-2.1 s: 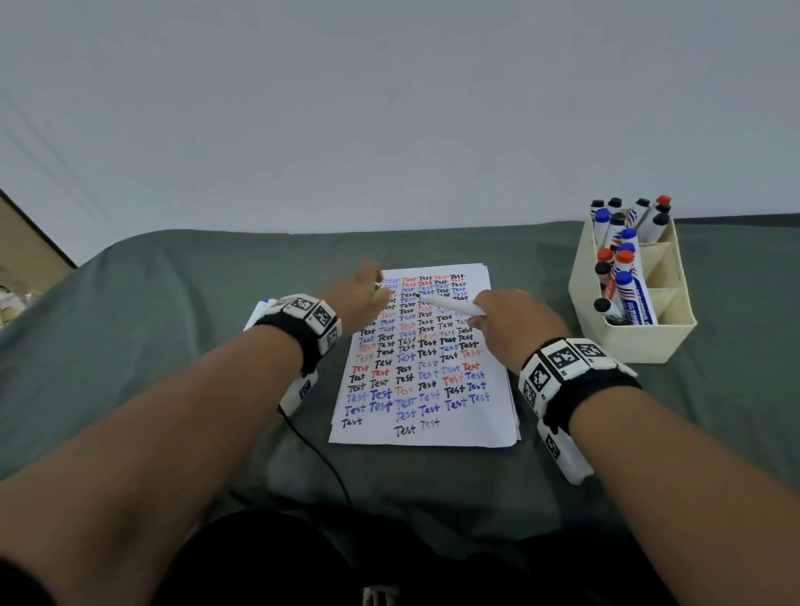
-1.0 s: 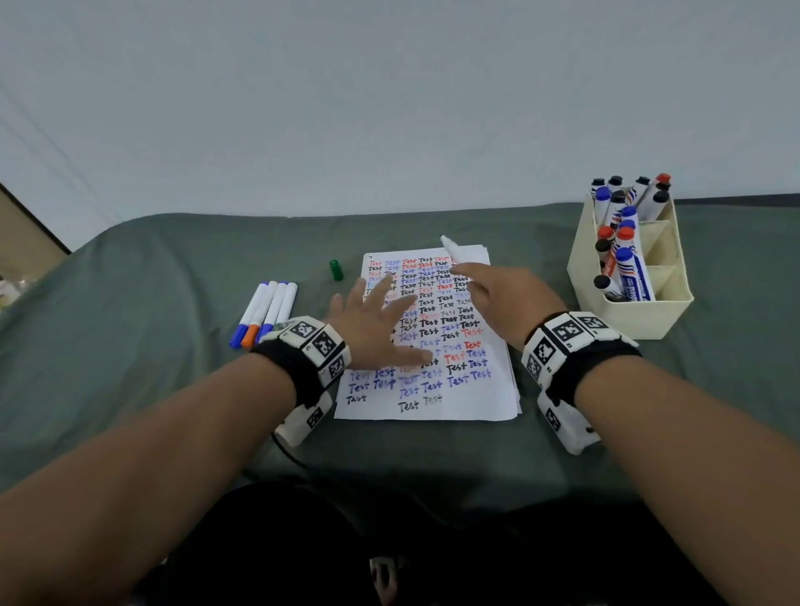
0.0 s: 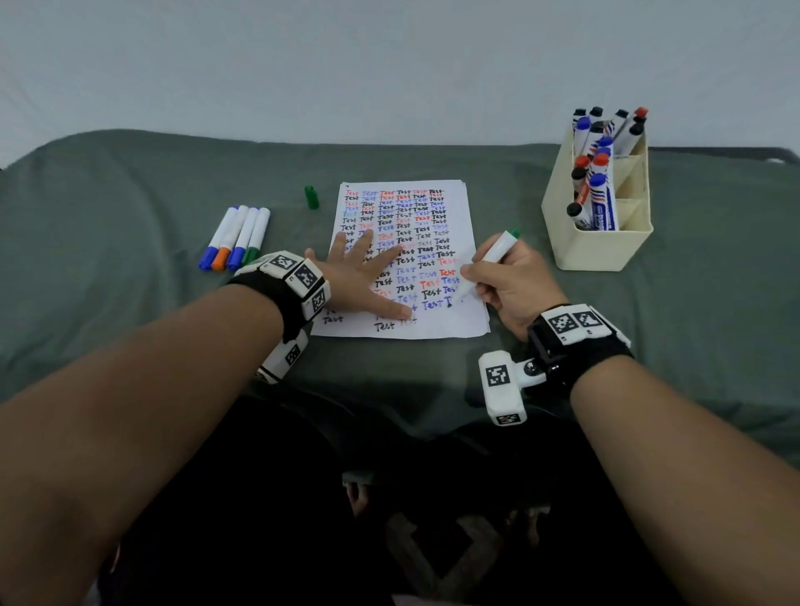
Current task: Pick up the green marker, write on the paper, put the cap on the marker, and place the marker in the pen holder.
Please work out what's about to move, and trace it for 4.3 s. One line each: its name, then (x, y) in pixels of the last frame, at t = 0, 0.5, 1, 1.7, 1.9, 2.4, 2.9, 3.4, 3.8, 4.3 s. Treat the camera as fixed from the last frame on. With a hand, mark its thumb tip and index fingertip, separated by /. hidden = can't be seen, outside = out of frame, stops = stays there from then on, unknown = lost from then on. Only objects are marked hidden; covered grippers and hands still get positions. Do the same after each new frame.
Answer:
white marker with green end: (489, 261) (485, 266) (491, 265) (494, 264) (493, 265) (496, 265) (501, 263) (501, 252) (483, 240) (483, 239)
green marker cap: (311, 196) (311, 196) (311, 196) (311, 196) (311, 196) (311, 196) (311, 196) (311, 196) (329, 199) (353, 202)
left hand: (412, 317)/(400, 249) (413, 318)/(401, 249) (413, 319)/(402, 249) (412, 317)/(400, 250) (413, 318)/(400, 250) (414, 317)/(400, 250) (411, 318)/(399, 249) (409, 288)/(399, 249) (337, 210)/(337, 183) (346, 194)/(349, 197)
right hand: (462, 273)/(479, 263) (456, 274)/(475, 268) (463, 276)/(480, 268) (466, 276)/(483, 267) (465, 277)/(483, 267) (471, 278)/(488, 267) (475, 278)/(493, 266) (482, 245)/(495, 246) (487, 242)/(480, 237) (481, 244)/(476, 234)

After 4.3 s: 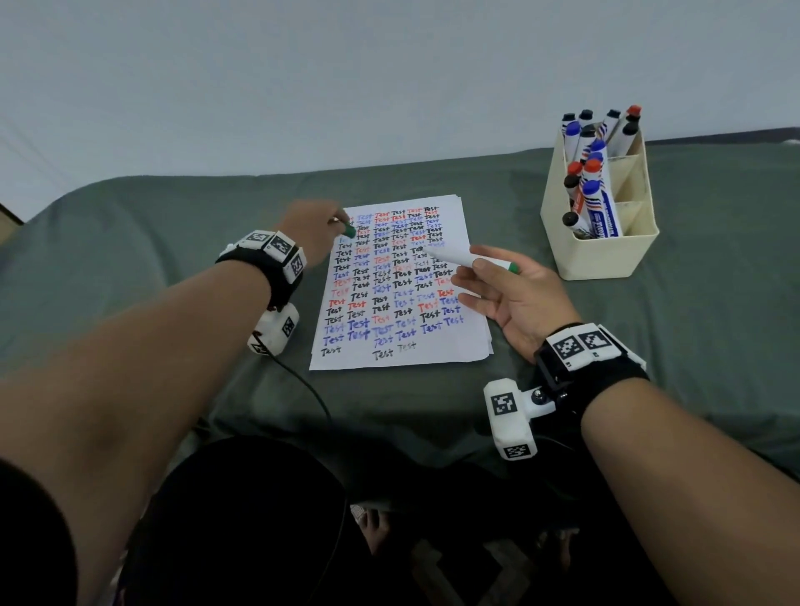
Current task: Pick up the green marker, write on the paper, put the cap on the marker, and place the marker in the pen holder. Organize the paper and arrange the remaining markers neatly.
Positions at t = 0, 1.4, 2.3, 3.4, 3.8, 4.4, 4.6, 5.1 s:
white marker with green end: (472, 260) (461, 269) (259, 252) (252, 263) stops
green marker cap: (346, 229) (411, 261) hidden hidden (245, 292) stops
cream pen holder with markers: (599, 205) (599, 205) (599, 205) (599, 205) (596, 207) (551, 167) (541, 151) (530, 128)
left hand: (340, 221)/(344, 223) (433, 269)/(421, 258) (264, 273)/(262, 273) (378, 286)/(363, 241) (406, 305)/(385, 255) (407, 305)/(383, 257) stops
right hand: (476, 262)/(471, 251) (466, 267)/(465, 253) (431, 277)/(436, 256) (523, 208)/(550, 170) (556, 231)/(675, 187) (529, 193)/(588, 183) (516, 177)/(575, 167) (500, 154)/(561, 144)

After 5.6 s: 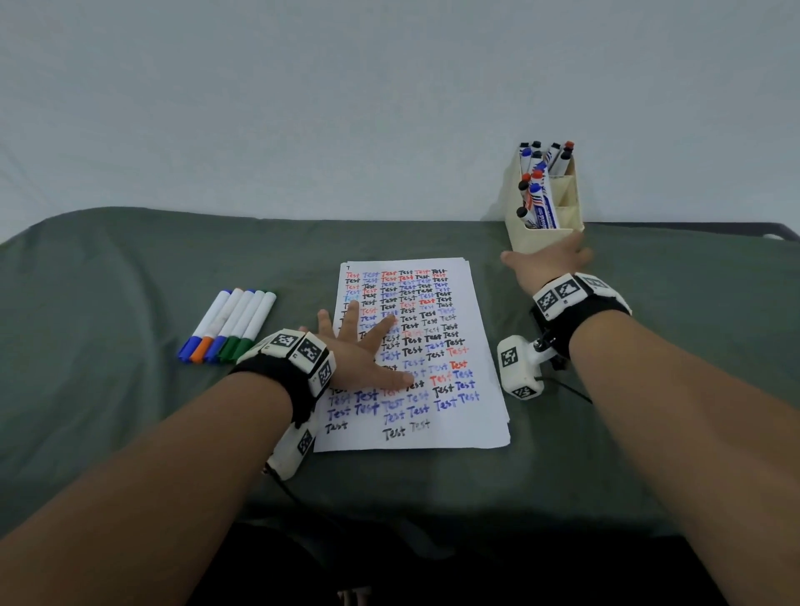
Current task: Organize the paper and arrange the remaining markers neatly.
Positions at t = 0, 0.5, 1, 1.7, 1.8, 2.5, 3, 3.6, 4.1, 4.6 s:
paper stack with Test writing: (410, 351) (410, 351) (412, 349) (410, 346) (409, 346) (412, 342) (427, 321) (448, 277) stops
left hand: (414, 382)/(391, 319) (395, 345)/(355, 294) (372, 358)/(346, 306) (366, 349)/(344, 313) (366, 346)/(344, 312) (358, 338)/(350, 301) (371, 315)/(372, 276) (392, 269)/(408, 242) (413, 285)/(392, 258) (414, 342)/(406, 276)
right hand: (506, 256)/(577, 236) (490, 335)/(506, 311) (489, 360)/(492, 332) (478, 347)/(484, 320) (477, 347)/(484, 318) (477, 362)/(486, 314) (495, 333)/(494, 319) (508, 291)/(509, 283) (491, 294)/(510, 264) (486, 346)/(489, 284)

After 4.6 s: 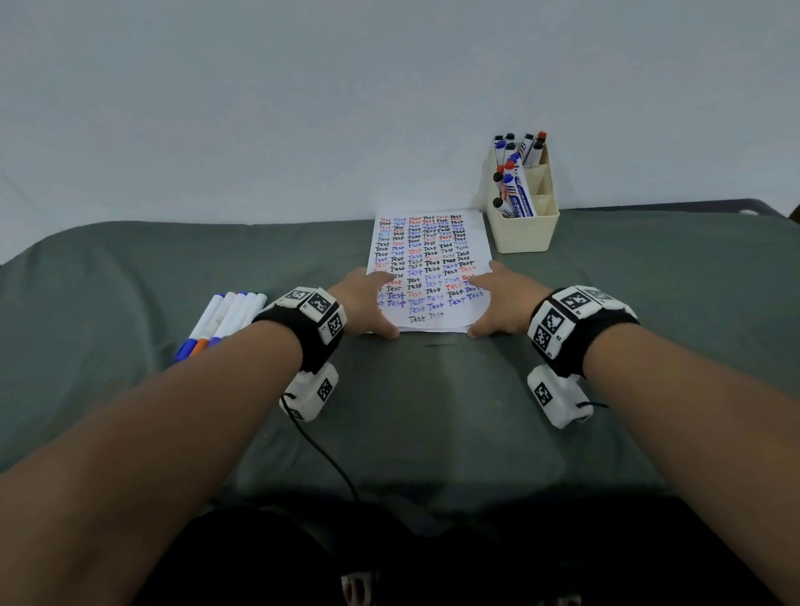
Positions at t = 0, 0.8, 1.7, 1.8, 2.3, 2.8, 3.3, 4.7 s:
bunch of white markers with colored caps: (221, 322) (221, 322) (221, 322) (221, 322) (238, 306) (235, 305) (254, 296) (541, 290)
left hand: (399, 333)/(390, 271) (406, 308)/(387, 272) (403, 322)/(382, 281) (394, 317)/(373, 284) (281, 325)/(256, 319) (250, 323)/(236, 305) (253, 329)/(256, 281) (559, 274)/(527, 269)
right hand: (468, 333)/(470, 274) (462, 318)/(476, 268) (461, 327)/(481, 273) (459, 334)/(476, 276) (404, 365)/(422, 306) (406, 366)/(421, 309) (465, 342)/(487, 293) (561, 347)/(592, 299)

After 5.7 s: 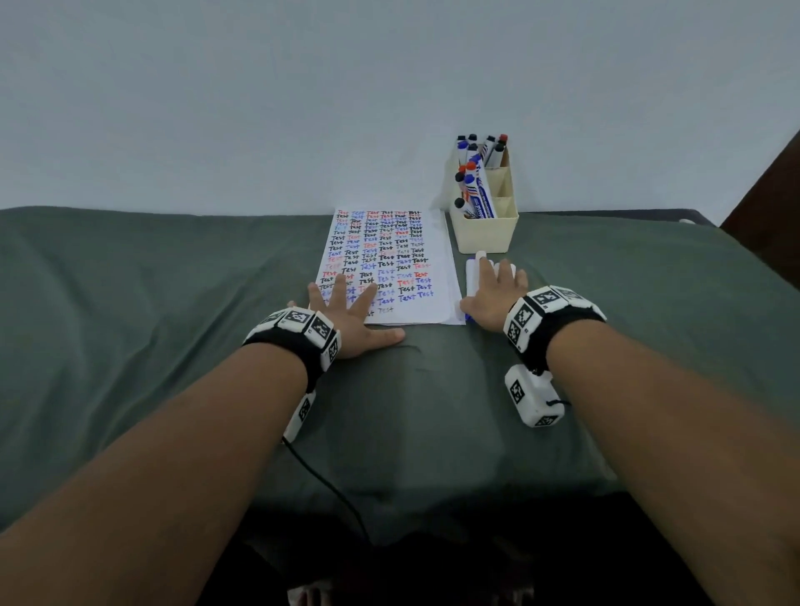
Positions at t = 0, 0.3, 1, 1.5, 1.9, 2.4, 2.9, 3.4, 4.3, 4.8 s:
right hand: (464, 303)/(485, 258) (461, 295)/(479, 255) (453, 289)/(466, 255) (463, 286)/(477, 254) (463, 284)/(456, 263) (459, 291)/(467, 257) (474, 274)/(481, 262) (476, 272)/(473, 264) (468, 283)/(469, 253) (457, 288)/(466, 256)

